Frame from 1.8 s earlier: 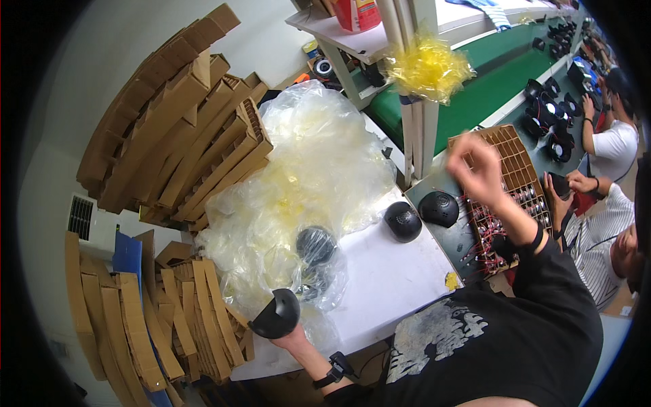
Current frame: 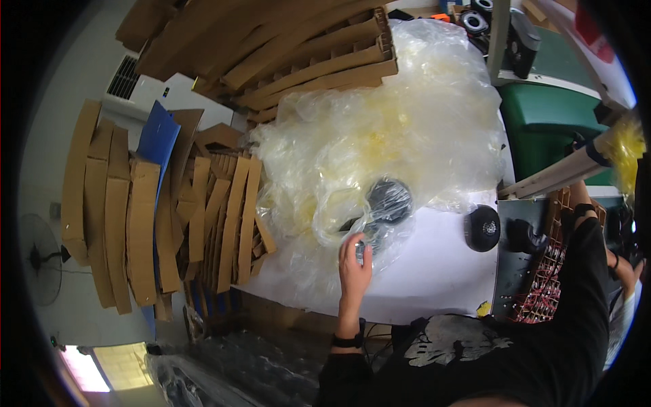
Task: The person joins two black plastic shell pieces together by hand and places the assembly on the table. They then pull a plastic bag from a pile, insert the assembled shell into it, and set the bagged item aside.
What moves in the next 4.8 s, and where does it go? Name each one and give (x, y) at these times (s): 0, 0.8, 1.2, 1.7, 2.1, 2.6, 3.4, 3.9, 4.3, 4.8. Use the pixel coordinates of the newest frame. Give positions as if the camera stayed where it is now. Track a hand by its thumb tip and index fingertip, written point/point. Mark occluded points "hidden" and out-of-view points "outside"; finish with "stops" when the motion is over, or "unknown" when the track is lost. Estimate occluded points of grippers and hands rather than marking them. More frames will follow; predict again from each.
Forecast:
black plastic shell half: (577, 143) (588, 160) (599, 178) stops
black shell half with grille: (364, 240) (364, 242) (356, 238) (372, 257) (338, 283) (430, 271) (447, 287) (451, 285) (442, 279) (452, 297)
clear plastic bag: (351, 226) (355, 248) (345, 248) (342, 259) (457, 233) stops
left hand: (369, 246)/(363, 236) (365, 244)/(360, 239) (371, 237)/(352, 230) (367, 284)/(355, 258) (290, 282)/(304, 266) (406, 275)/(403, 249) (443, 279)/(436, 251) (442, 279)/(438, 251) (445, 279)/(442, 257) (442, 296)/(439, 265)
right hand: (584, 198)/(585, 197) (432, 306)/(425, 296) (404, 273)/(394, 247) (407, 242)/(396, 222) (417, 210)/(436, 173) (452, 268)/(440, 245) (469, 308)/(469, 301) (464, 314)/(474, 298) (613, 271)/(604, 270) (617, 182)/(624, 180)

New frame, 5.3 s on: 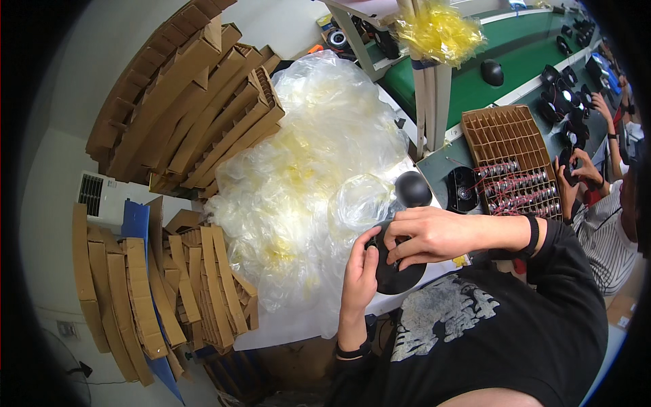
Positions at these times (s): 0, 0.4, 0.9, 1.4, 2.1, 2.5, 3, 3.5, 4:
black shell half with grille: (395, 265) (396, 263) (400, 268) (393, 260) (402, 261) (409, 257) (384, 253) (386, 256) (400, 267)
left hand: (374, 246)/(377, 228) (382, 244)/(382, 228) (390, 241)/(393, 229) (378, 231)/(381, 219) (401, 263)/(397, 237) (407, 256)/(402, 233) (378, 249)/(368, 232) (379, 253)/(371, 236) (377, 264)/(379, 238)
right hand: (407, 271)/(398, 260) (408, 265)/(408, 255) (412, 263)/(411, 256) (404, 258)/(399, 248) (422, 282)/(423, 274) (441, 281)/(440, 273) (458, 59)/(462, 56) (438, 23)/outside (431, 220)/(422, 221)

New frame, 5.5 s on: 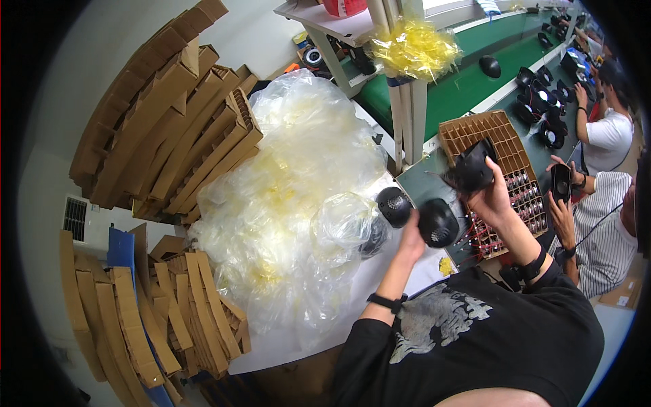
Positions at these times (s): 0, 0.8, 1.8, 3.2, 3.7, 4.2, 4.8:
black shell half with grille: (438, 222) (450, 207) stops
black plastic shell half: (472, 169) (453, 174) hidden (459, 90) stops
black shell half with grille: (370, 236) (370, 236) (370, 236) (370, 236) (366, 243) (381, 245) (381, 239)
black shell half with grille: (394, 206) (394, 206) (394, 206) (411, 189) (417, 185) stops
clear plastic bag: (368, 240) hidden hidden (356, 234) (346, 269) (355, 267) (364, 234)
left hand: (412, 208)/(428, 205) (417, 212)/(413, 208) (386, 163)/(365, 148) (360, 251)/(355, 243) (392, 278)/(387, 273) (405, 274)/(393, 266) (376, 235)/(378, 230)
right hand: (489, 157)/(466, 157) (455, 171)/(438, 180) (452, 98)/(448, 104) (415, 201)/(413, 172) (390, 251)/(383, 245) (403, 252)/(365, 232) (392, 220)/(389, 219)

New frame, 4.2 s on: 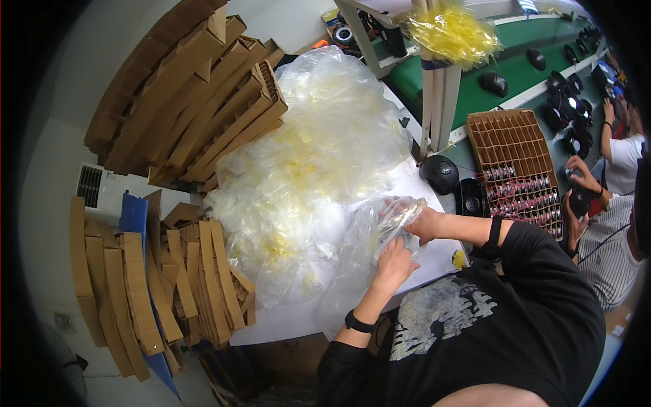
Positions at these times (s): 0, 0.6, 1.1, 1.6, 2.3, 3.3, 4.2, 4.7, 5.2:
black shell half with grille: (398, 230) (398, 224) (383, 229) (378, 227) (383, 196) (382, 177) (393, 196) (382, 200) (397, 208)
clear plastic bag: (369, 249) (382, 217) (366, 238) (365, 228) (387, 273) (290, 222) (300, 251) hidden hidden
left hand: (418, 262)/(407, 252) (393, 219)/(396, 214) (391, 245)/(383, 244) (371, 235)/(366, 242) (391, 235)/(408, 229) (246, 204)/(246, 195) (371, 230)/(343, 179) (386, 244)/(353, 217) (267, 212)/(265, 208)
right hand: (419, 240)/(383, 215) (411, 206)/(408, 204) (388, 227)/(389, 219) (387, 223)/(376, 206) (406, 191)/(401, 163) (393, 190)/(392, 162) (403, 204)/(392, 209) (415, 186)/(385, 193) (413, 208)/(400, 192)

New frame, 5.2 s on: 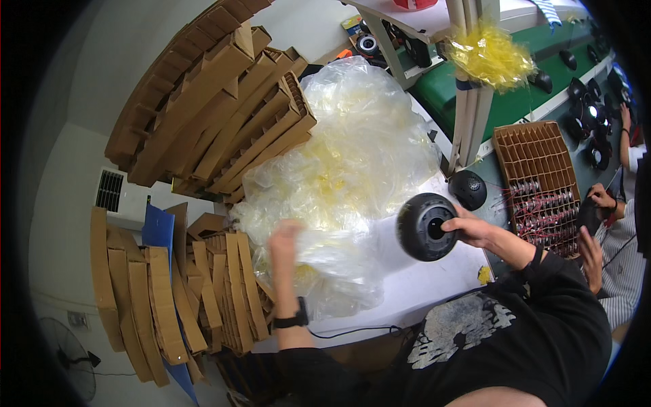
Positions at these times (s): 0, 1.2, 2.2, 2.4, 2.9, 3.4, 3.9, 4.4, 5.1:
black shell half with grille: (426, 227) (437, 234) (426, 248) (414, 247) (415, 235) (390, 260) (401, 268) (401, 264) (422, 236)
left hand: (296, 230)/(293, 226) (243, 210)/(223, 203) (292, 239)/(286, 236) (284, 249)/(279, 245) (369, 264)/(381, 242) (372, 266)/(364, 254) (387, 265)/(379, 251) (392, 269)/(380, 252) (401, 257)/(394, 234)
right hand: (442, 228)/(428, 210) (452, 231)/(442, 229) (445, 255)/(429, 223) (433, 260)/(419, 218) (423, 262)/(449, 224) (428, 272)/(424, 251) (430, 266)/(421, 259) (425, 268)/(427, 258) (467, 216)/(467, 218)

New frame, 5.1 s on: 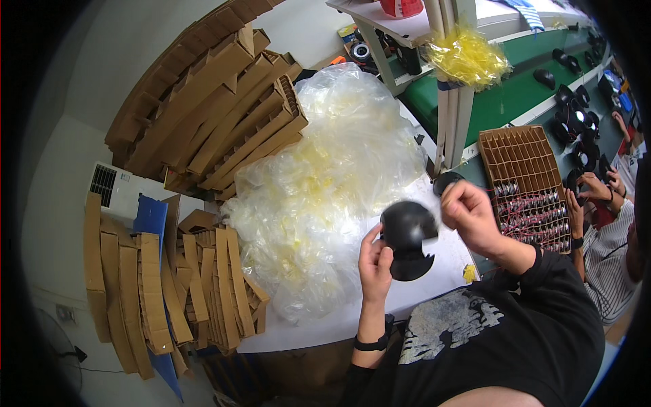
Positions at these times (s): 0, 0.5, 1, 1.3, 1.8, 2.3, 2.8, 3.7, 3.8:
black shell half with grille: (408, 228) (423, 246) (352, 251) (379, 262) (410, 268) (379, 233) (419, 211) (472, 226) (472, 226)
black plastic shell half: (412, 266) hidden hidden hidden (432, 289) (433, 224) (490, 202) (475, 197) (480, 193)
left hand: (387, 247)/(381, 226) (403, 235)/(398, 219) (349, 252)/(329, 241) (360, 273)/(351, 245) (370, 255)/(389, 233) (342, 222)/(357, 212) (392, 206)/(407, 199) (457, 207)/(454, 191) (460, 204)/(458, 195)
right hand: (449, 204)/(450, 207) (428, 269)/(429, 264) (567, 99)/(564, 97) (461, 74)/(466, 56) (431, 276)/(394, 236) (442, 213)/(428, 224) (502, 193)/(487, 197) (487, 184)/(471, 192) (489, 180)/(474, 185)

